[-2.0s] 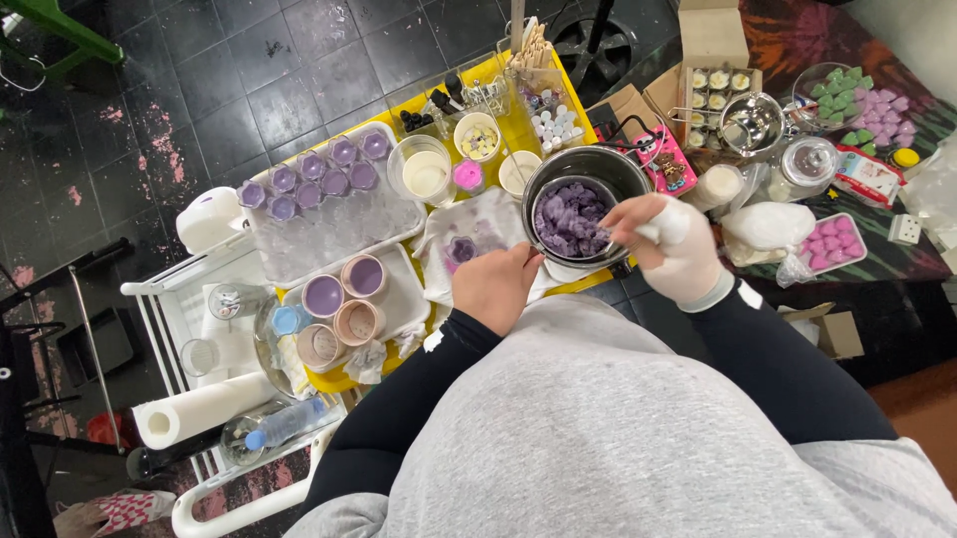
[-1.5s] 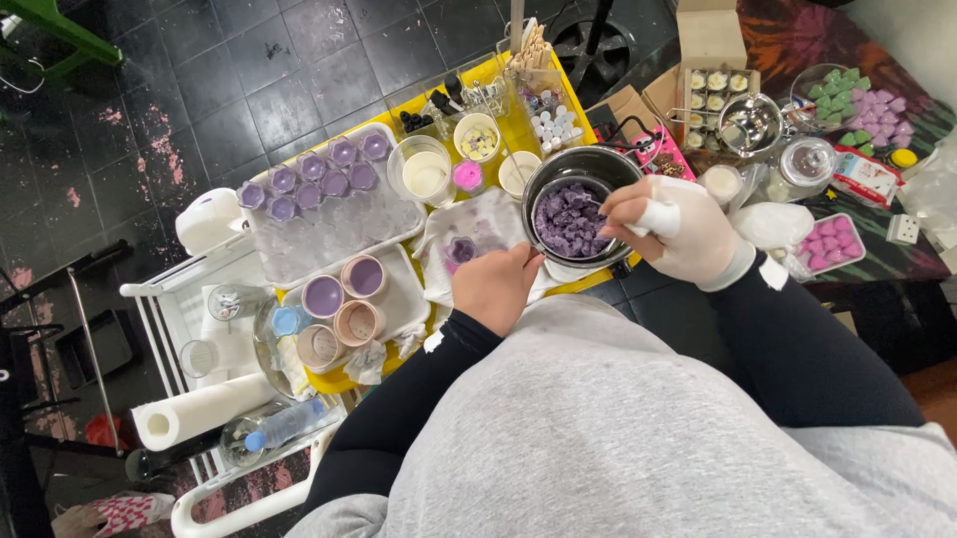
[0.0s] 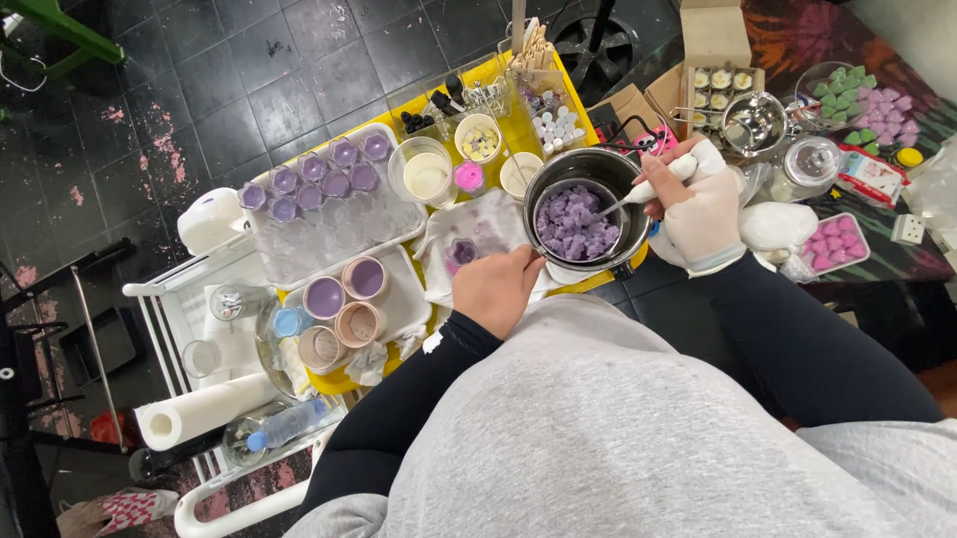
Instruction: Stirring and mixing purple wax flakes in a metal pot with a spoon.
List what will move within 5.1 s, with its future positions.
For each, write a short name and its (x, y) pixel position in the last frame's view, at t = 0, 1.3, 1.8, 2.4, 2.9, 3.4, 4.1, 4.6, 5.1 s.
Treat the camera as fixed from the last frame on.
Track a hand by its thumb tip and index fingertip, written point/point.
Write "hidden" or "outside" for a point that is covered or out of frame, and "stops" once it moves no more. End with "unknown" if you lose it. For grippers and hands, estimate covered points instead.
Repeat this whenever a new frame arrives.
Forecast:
metal spoon with white handle: (625, 200) (622, 207) (613, 248) (613, 253) (631, 244) (624, 245) (602, 259) (618, 253) (603, 248)
right hand: (649, 162)/(660, 166) (609, 236)/(629, 229) (611, 263)/(618, 258) (606, 267)/(618, 262) (626, 257)/(643, 252) (616, 256)/(630, 250) (597, 267)/(604, 265) (615, 262)/(631, 258) (591, 251)/(604, 249)

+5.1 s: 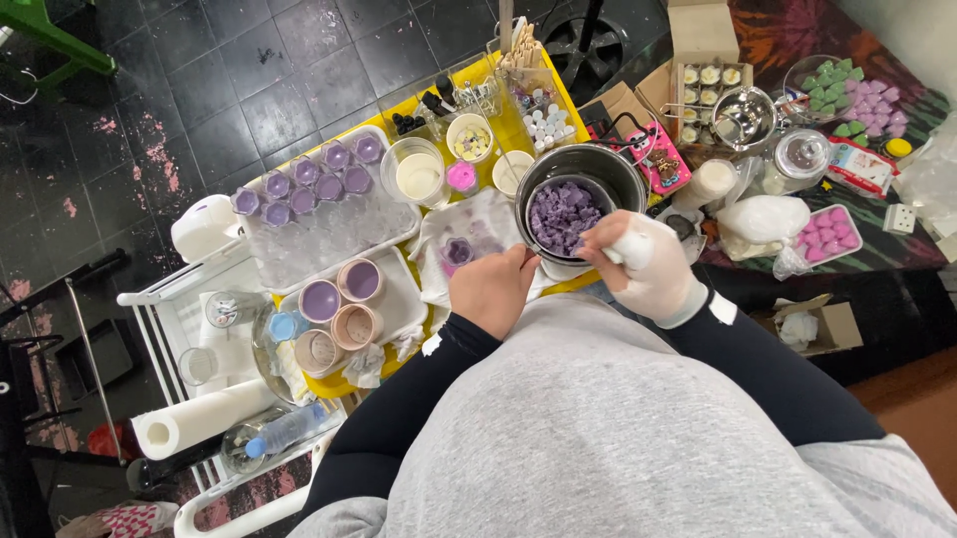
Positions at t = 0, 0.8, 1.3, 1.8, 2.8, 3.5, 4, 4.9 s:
metal spoon with white handle: (595, 245) (587, 225) (583, 213) (577, 195) (574, 214) (614, 203) (589, 217) (600, 214)
right hand: (583, 248)/(596, 246) (596, 246)/(603, 239) (592, 228)/(606, 211) (585, 197)/(601, 180) (573, 228)/(569, 214) (630, 200)/(647, 183) (592, 225)/(606, 208) (607, 223)/(624, 210)

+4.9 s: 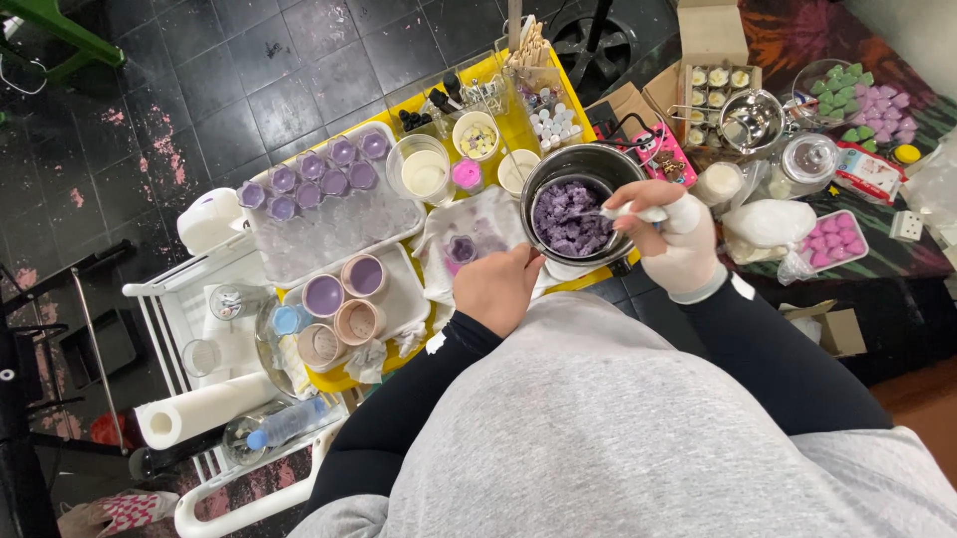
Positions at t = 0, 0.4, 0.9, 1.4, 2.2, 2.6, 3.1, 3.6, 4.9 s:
metal spoon with white handle: (610, 214) (625, 223) (619, 188) (624, 197) (615, 219) (618, 229) (612, 248) (631, 250) (629, 233)
right hand: (616, 223)/(634, 210) (614, 239)/(643, 224) (595, 167)/(617, 164) (632, 150)/(649, 159) (609, 230)/(621, 222) (632, 243)/(634, 237) (615, 257)/(622, 254) (643, 260)/(648, 261) (633, 242)/(643, 236)

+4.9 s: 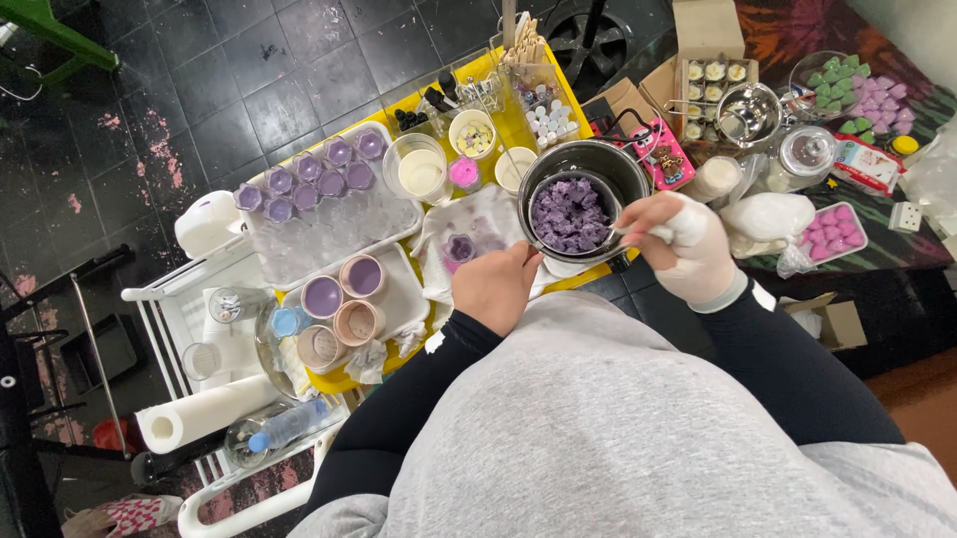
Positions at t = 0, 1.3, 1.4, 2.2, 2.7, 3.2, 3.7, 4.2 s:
metal spoon with white handle: (625, 229) (626, 223) (620, 226) (621, 227) (610, 225) (591, 233) (603, 221) (621, 218)
right hand: (630, 237)/(640, 231) (625, 228)/(640, 220) (615, 230)/(631, 224) (622, 230)/(637, 226) (606, 232)/(614, 224) (579, 238)/(589, 226) (595, 216)/(608, 216) (621, 216)/(641, 217)

